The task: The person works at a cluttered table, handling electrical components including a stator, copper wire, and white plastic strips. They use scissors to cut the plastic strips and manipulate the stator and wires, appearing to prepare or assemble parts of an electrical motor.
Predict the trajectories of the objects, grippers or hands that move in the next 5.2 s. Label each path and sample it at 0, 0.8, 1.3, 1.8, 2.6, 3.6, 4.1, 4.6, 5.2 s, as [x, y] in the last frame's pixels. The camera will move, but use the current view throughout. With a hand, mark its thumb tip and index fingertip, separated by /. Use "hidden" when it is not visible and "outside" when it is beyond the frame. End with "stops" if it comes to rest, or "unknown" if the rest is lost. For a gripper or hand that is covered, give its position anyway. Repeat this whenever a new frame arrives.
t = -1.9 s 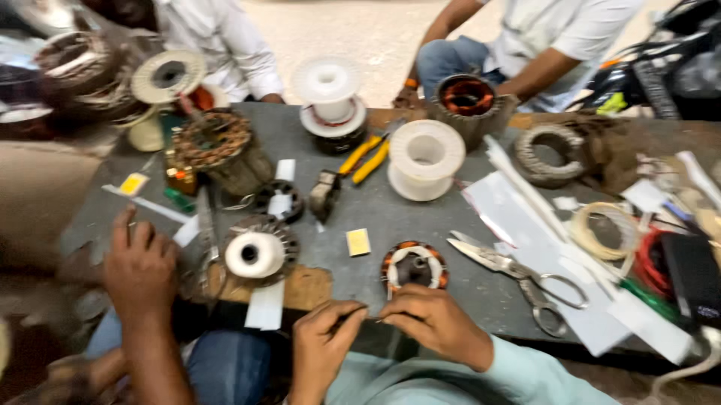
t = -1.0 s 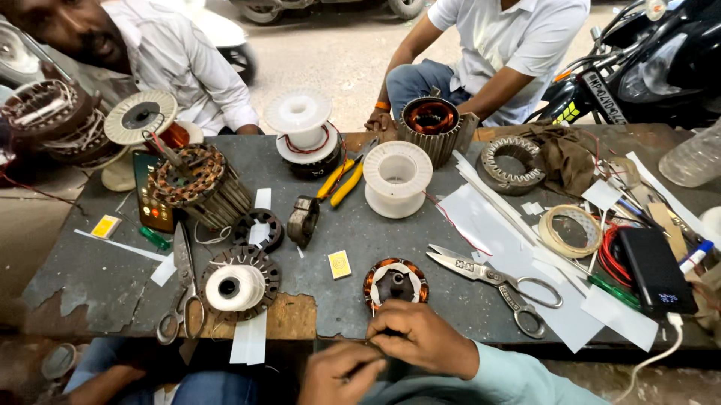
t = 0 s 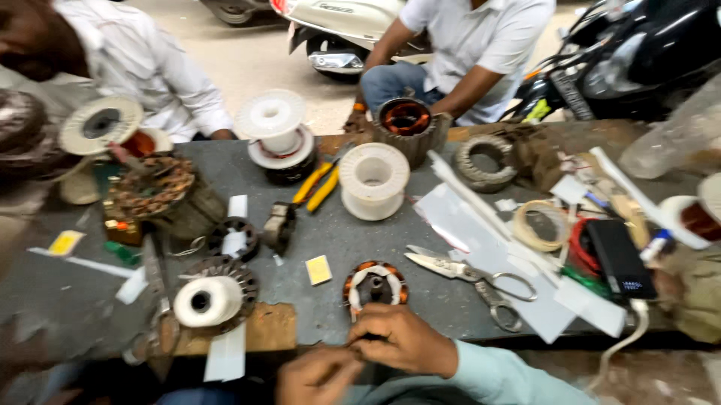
large silver scissors: [473, 278] [473, 278] [473, 278] [473, 278] [473, 278] [454, 276] [473, 294] [412, 398] [404, 381]
left hand: [355, 365]/[351, 356] [326, 342]/[324, 335] [326, 342]/[325, 337] [334, 348]/[335, 341] [346, 360]/[345, 356] [326, 360]/[324, 347] [320, 358]/[314, 350] [330, 363]/[324, 354] [333, 359]/[320, 345]
right hand: [355, 353]/[350, 344] [358, 354]/[355, 347] [359, 352]/[357, 345] [357, 349]/[355, 342] [358, 349]/[356, 341] [466, 304]/[463, 283] [491, 342]/[492, 319] outside outside

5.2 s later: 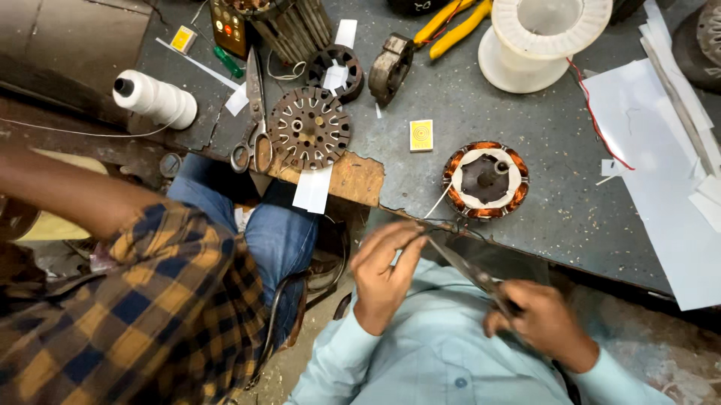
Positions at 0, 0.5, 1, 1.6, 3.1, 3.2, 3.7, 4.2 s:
large silver scissors: [482, 281] [582, 188] [593, 190] stops
left hand: [420, 240]/[410, 221] [434, 229]/[432, 220] [449, 240]/[448, 229] [449, 236]/[444, 229] [446, 227]/[459, 229] [450, 229]/[461, 230] [448, 232]/[455, 221] [371, 237]/[377, 231]
right hand: [488, 326]/[501, 313] [580, 243]/[592, 217] [467, 239]/[469, 228] [460, 235]/[462, 221] [462, 239]/[468, 230] [463, 241]/[471, 231] [459, 256]/[465, 235] outside

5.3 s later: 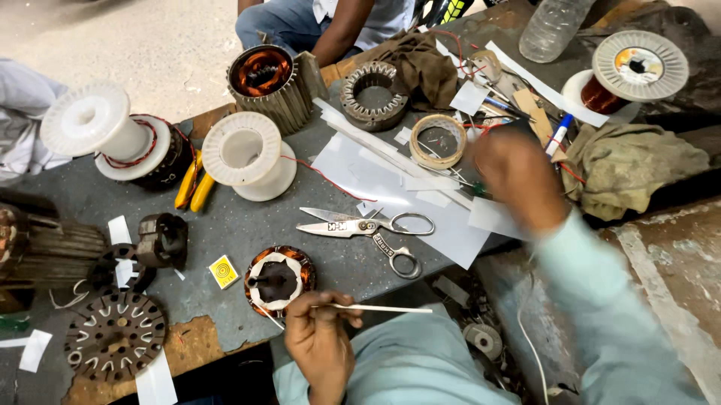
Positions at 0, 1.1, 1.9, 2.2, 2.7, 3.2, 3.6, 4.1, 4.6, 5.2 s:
large silver scissors: [370, 230] [370, 230] [354, 241] [380, 262] [413, 308] [419, 323] [418, 326] [446, 296] [446, 269] [444, 288]
thin white insulating sleeve: [381, 308] [373, 261] [356, 254] [369, 233] [377, 242] [376, 265] [376, 268] [386, 256] [404, 267] [385, 271]
short white sleeve piece: hidden hidden hidden hidden hidden hidden hidden hidden [410, 266] [390, 266]
left hand: [331, 302]/[328, 291] [374, 306]/[369, 279] [350, 264]/[353, 249] [355, 270]/[365, 262] [356, 282]/[358, 274] [355, 297]/[357, 279] [355, 295]/[358, 280] [377, 266]/[376, 258] [392, 279]/[393, 266] [379, 285]/[382, 273]
right hand: [482, 161]/[474, 157] [499, 101]/[511, 89] [383, 275]/[378, 260] [400, 296]/[391, 278] [421, 351]/[421, 344] [431, 360]/[435, 354] [429, 357]/[441, 362] [447, 342]/[453, 347] [430, 303]/[433, 295] [437, 332]/[436, 323]

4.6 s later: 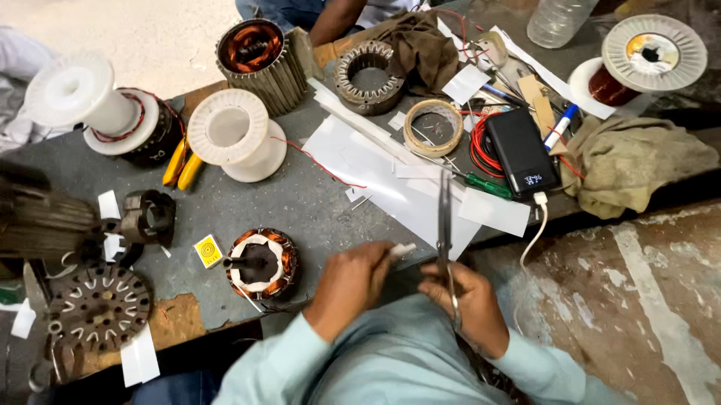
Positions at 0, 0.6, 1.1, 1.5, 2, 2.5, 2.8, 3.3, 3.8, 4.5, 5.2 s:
large silver scissors: [445, 253] [437, 274] [425, 295] [428, 254] [410, 201] stops
thin white insulating sleeve: [400, 250] [378, 254] [365, 255] [349, 244] [384, 293] [368, 288] [355, 284] [367, 321] [385, 309] [449, 257] [477, 115]
short white sleeve piece: [407, 249] [391, 246] [381, 248] [370, 245] [356, 242] stops
left hand: [387, 262]/[388, 249] [372, 268]/[377, 255] [362, 266]/[365, 250] [338, 255]/[341, 253] [376, 303]/[376, 287] [359, 297]/[356, 285] [362, 286]/[364, 278] [365, 321]/[366, 319] [390, 315]/[391, 307] [449, 271]/[457, 261] [501, 108]/[496, 99]
right hand: [425, 288]/[429, 279] [432, 316]/[431, 308] [446, 333]/[448, 331] [449, 302]/[450, 289] [508, 103]/[505, 100] [530, 29]/[536, 24] [403, 253]/[405, 247] [403, 301]/[402, 297] [659, 63]/[703, 42] [637, 69]/[638, 62] [510, 120]/[507, 110]

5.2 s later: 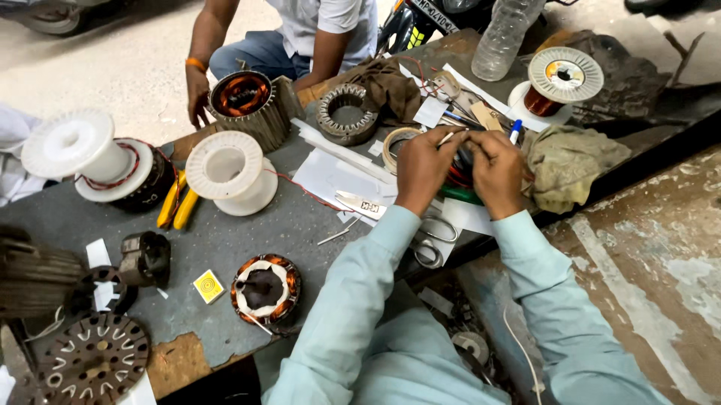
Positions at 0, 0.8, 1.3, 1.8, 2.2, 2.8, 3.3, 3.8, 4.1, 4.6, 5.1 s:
large silver scissors: [389, 216] [425, 227] [504, 171] [494, 139] [460, 164] [362, 220] [368, 218] stops
thin white insulating sleeve: [446, 138] [433, 123] [411, 85] [410, 78] [397, 138] outside [280, 357] [261, 359] [270, 358] [210, 356] [200, 363]
left hand: [465, 132]/[460, 125] [441, 126]/[430, 126] [427, 89]/[418, 87] [425, 87]/[420, 81] [424, 135]/[406, 148] outside [279, 338]/[261, 339] [274, 342]/[279, 353] [284, 350]/[287, 348] [197, 365]/[199, 353] [181, 379]/[186, 363]
right hand: [473, 142]/[470, 134] [446, 260]/[442, 238] [503, 189]/[491, 190] [497, 159]/[496, 161] [465, 204]/[463, 171] [383, 261]/[381, 244] [301, 326]/[297, 319] [311, 349]/[293, 362] [319, 344]/[309, 342] [266, 340]/[259, 331] [262, 344]/[263, 342]

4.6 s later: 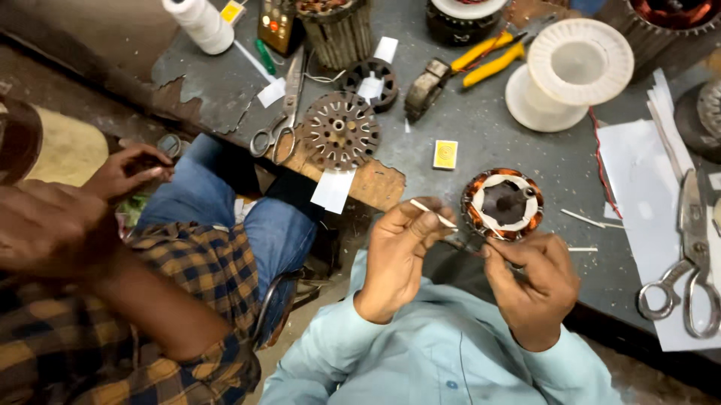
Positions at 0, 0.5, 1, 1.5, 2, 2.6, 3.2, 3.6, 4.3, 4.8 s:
thin white insulating sleeve: [433, 214] [417, 211] [464, 245] [505, 264] [512, 246] [520, 239] [507, 232] [497, 240] stops
short white sleeve piece: [582, 250] [582, 250] [582, 250] [582, 250] [582, 250] [582, 250] [582, 250] [575, 240] [473, 262] [452, 239]
left hand: [431, 214]/[438, 206] [412, 212]/[419, 203] [425, 248]/[427, 239] [473, 351]/[494, 348] [485, 240]/[499, 232] [477, 226]/[508, 210] [474, 227]/[498, 212] [471, 280]/[473, 270] [471, 271]/[477, 260] [458, 251]/[466, 243]
right hand: [491, 251]/[499, 241] [483, 249]/[494, 252] [494, 257]/[496, 246] [507, 283]/[499, 268] [521, 268]/[516, 258] [524, 260]/[531, 241] [513, 255]/[517, 242] [591, 250]/[595, 244] [482, 297]/[467, 289] [503, 280]/[509, 268]

